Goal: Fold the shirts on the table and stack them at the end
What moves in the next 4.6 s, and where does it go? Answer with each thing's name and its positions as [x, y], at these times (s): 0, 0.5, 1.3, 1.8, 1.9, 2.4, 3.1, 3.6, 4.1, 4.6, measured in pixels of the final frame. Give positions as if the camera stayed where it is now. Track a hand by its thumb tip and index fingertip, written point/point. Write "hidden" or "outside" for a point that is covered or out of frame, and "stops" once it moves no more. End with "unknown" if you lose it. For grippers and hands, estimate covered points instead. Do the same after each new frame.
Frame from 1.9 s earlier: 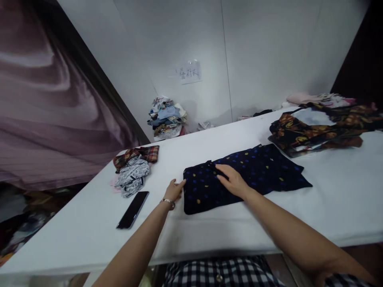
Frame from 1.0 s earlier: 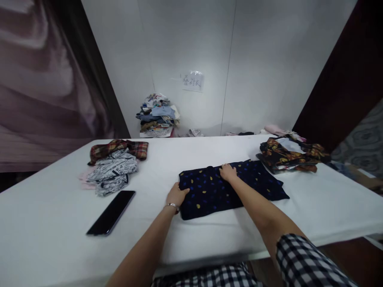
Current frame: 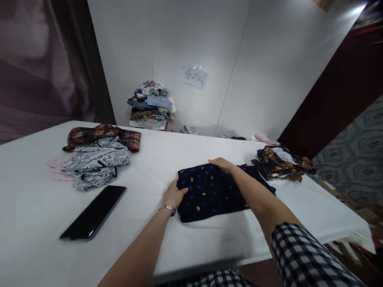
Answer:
navy polka-dot shirt: [221, 191] [223, 190] [223, 191] [211, 194] [210, 193] [233, 190] [229, 191] [227, 192] [226, 194] [223, 194]
left hand: [186, 188]/[182, 182] [187, 188]/[183, 182] [187, 187]/[184, 181] [172, 187]/[169, 182] [167, 189]/[163, 184] [221, 167]/[212, 158] [204, 192]/[202, 187] [213, 178]/[210, 170] [223, 175]/[220, 168] [228, 172]/[224, 173]
right hand: [208, 161]/[212, 168] [215, 179]/[213, 177] [234, 198]/[231, 199] [199, 208]/[197, 191] [193, 216]/[192, 197] [241, 180]/[232, 177] [239, 196]/[234, 180] [235, 192]/[235, 179] [258, 213]/[255, 213] [242, 196]/[241, 199]

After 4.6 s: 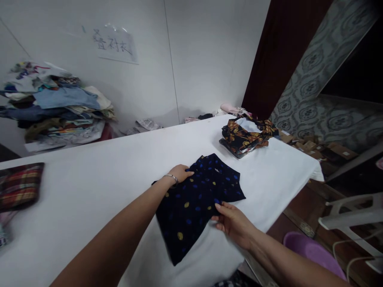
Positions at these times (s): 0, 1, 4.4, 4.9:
navy polka-dot shirt: [196, 201] [180, 216] [245, 127] hidden
left hand: [194, 173]/[190, 175] [144, 275]/[148, 266] unknown
right hand: [214, 205]/[215, 206] [215, 226]/[212, 194] [246, 131]/[249, 126] unknown

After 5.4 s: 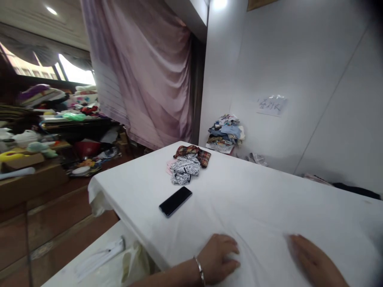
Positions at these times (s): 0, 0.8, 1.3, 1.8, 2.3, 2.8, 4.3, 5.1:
black-and-white newsprint shirt: [184, 168] [185, 163] [214, 162] [271, 226] [250, 217] [243, 223] [258, 230] [293, 258]
left hand: [236, 265]/[238, 253] [187, 167]/[185, 166] [226, 173]/[232, 170] [252, 216]/[250, 208] [223, 191]/[224, 184] [211, 211]/[212, 206] [242, 215]/[241, 218] [256, 221]/[261, 208]
right hand: [287, 248]/[282, 238] [255, 247]/[250, 231] [275, 231]/[274, 217] [297, 231]/[289, 219] [316, 240]/[313, 231] [282, 208]/[276, 200] [302, 224]/[302, 219] outside/[323, 277]

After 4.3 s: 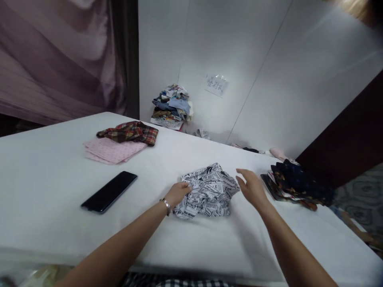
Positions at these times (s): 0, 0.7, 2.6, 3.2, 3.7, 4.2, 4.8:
black-and-white newsprint shirt: [206, 191] [228, 201] [226, 178] [224, 176] [233, 178] [222, 176] [209, 182]
left hand: [194, 185]/[193, 187] [205, 186]/[209, 175] unknown
right hand: [234, 178]/[233, 175] [251, 213]/[242, 204] [276, 174]/[273, 171] [238, 212]/[239, 194] [274, 217]/[264, 206] unknown

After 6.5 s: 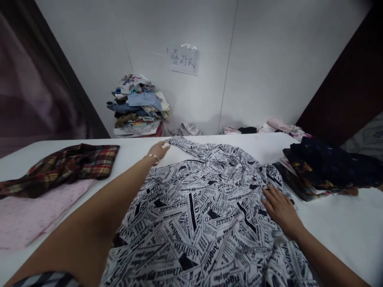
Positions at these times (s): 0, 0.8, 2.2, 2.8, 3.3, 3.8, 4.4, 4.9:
black-and-white newsprint shirt: [200, 215] [201, 213] [193, 240] [189, 219] [198, 224] [201, 229] [203, 248] [204, 191]
left hand: [171, 147]/[167, 144] [165, 158]/[164, 154] unknown
right hand: [264, 202]/[262, 190] [264, 201]/[261, 190] outside [287, 217]/[294, 227] [317, 236]/[323, 242] outside outside [263, 157]/[262, 157]

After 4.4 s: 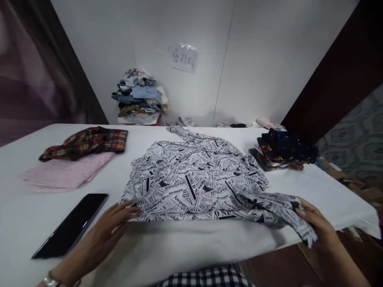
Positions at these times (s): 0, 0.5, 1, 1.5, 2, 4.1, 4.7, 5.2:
black-and-white newsprint shirt: [194, 182] [196, 162] [191, 162] [191, 178] [188, 180] [193, 182] [199, 179] [197, 187]
left hand: [128, 223]/[138, 216] [160, 152]/[157, 153] [150, 184]/[151, 179] [128, 214]/[142, 206] [161, 215]/[164, 201] [136, 200]/[133, 195] [138, 216]/[148, 213] [144, 220]/[146, 214]
right hand: [294, 207]/[283, 198] [239, 140]/[239, 140] [251, 182]/[247, 177] [272, 193]/[264, 190] [239, 167]/[236, 162] [249, 193]/[241, 190] [252, 192]/[245, 189] [256, 199]/[245, 191]

